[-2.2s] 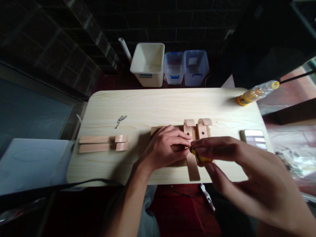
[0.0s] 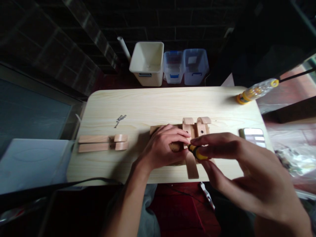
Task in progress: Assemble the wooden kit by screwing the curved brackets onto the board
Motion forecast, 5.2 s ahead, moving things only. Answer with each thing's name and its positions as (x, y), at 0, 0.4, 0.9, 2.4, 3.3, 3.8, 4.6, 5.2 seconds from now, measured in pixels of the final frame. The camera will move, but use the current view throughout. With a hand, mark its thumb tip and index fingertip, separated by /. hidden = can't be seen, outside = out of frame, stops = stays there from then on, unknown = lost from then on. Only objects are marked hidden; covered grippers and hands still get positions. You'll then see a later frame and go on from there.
yellow and black screwdriver: (198, 152) (199, 152) (203, 167) (199, 174) (198, 196) hidden hidden hidden
wooden board with curved brackets: (183, 145) (182, 146) (181, 151) (184, 163) (185, 190) (187, 205) (189, 211) (189, 204)
left hand: (188, 150)/(190, 145) (189, 152)/(190, 147) (189, 154)/(193, 148) (185, 162)/(190, 156) (188, 189)/(193, 183) (187, 204)/(193, 201) (188, 210)/(198, 206) (189, 205)/(198, 201)
right hand: (206, 171)/(198, 158) (208, 168)/(198, 156) (212, 183)/(197, 168) (204, 183)/(199, 172) (211, 204)/(201, 186) (213, 213)/(201, 193) unknown

